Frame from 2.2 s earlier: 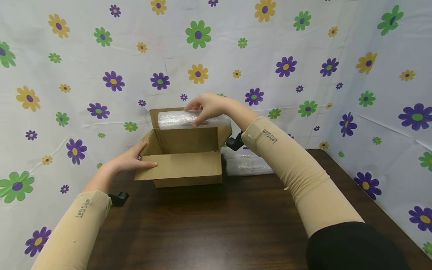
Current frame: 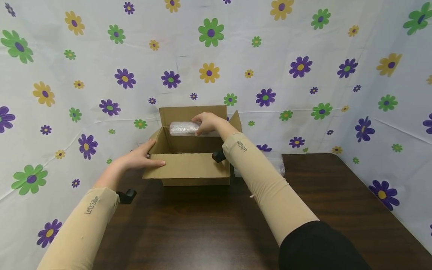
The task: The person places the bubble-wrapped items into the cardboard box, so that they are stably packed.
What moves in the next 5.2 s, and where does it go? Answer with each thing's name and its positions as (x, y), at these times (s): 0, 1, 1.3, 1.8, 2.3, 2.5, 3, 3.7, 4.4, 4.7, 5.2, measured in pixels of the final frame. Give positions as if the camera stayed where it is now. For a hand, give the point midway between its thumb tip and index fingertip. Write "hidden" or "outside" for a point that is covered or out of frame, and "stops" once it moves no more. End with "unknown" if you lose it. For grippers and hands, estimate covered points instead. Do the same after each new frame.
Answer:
right hand: (192, 127) (196, 124) (203, 120) (231, 109) (252, 130) (253, 138) (255, 157) (254, 165) (251, 169) stops

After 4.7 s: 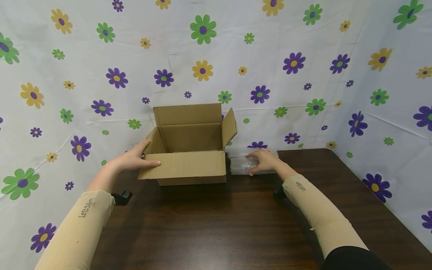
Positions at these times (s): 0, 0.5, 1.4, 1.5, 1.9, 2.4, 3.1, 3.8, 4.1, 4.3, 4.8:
bubble-wrapped cylinder: (254, 164) (255, 164) (257, 162) (258, 161) (262, 154) (267, 150) (272, 145) (279, 125) (279, 116) (276, 113) (268, 102)
right hand: (247, 166) (248, 167) (250, 164) (250, 163) (254, 156) (259, 152) (264, 144) (269, 124) (267, 116) (264, 113) (256, 102)

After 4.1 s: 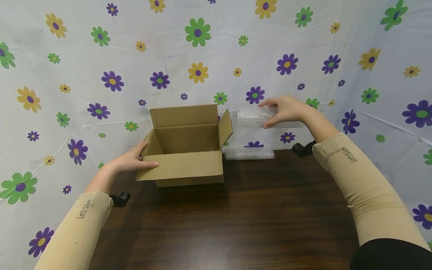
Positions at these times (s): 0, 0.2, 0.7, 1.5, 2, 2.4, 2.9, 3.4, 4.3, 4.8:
bubble-wrapped cylinder: (270, 116) (267, 114) (259, 105) (234, 104) (216, 106) (202, 112) (190, 120) (189, 124) (187, 129) (187, 130)
right hand: (262, 116) (259, 113) (251, 103) (225, 102) (207, 103) (194, 109) (183, 118) (181, 122) (181, 128) (181, 129)

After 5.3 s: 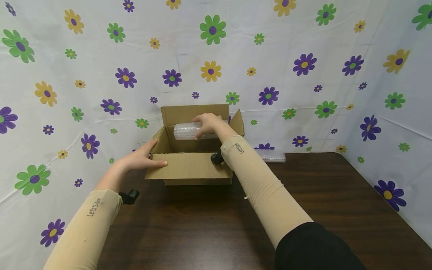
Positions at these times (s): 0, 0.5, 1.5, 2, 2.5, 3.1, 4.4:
bubble-wrapped cylinder: (198, 131) (204, 146) stops
right hand: (192, 128) (192, 126) (212, 117) (246, 123) (258, 141) (258, 151) (256, 155)

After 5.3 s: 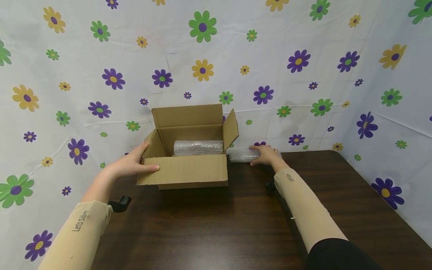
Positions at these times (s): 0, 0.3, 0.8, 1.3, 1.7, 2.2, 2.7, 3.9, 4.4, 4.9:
flat bubble-wrapped item: (254, 155) (254, 155) (255, 152) (256, 153) (262, 155) (269, 159) (270, 163) (268, 164) (259, 165) (240, 164)
right hand: (251, 155) (251, 155) (252, 153) (254, 152) (259, 155) (266, 157) (268, 161) (266, 163) (256, 163) (240, 160)

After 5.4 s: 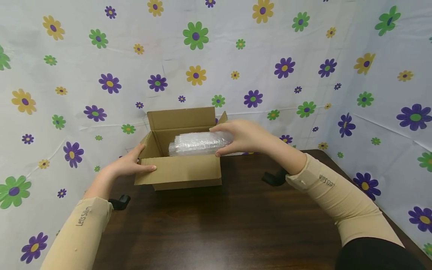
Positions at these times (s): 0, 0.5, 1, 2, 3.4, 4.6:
flat bubble-wrapped item: (211, 143) (190, 133) (182, 130) (176, 130) (177, 148) hidden
right hand: (212, 144) (192, 134) (181, 130) (175, 129) (178, 147) (190, 134)

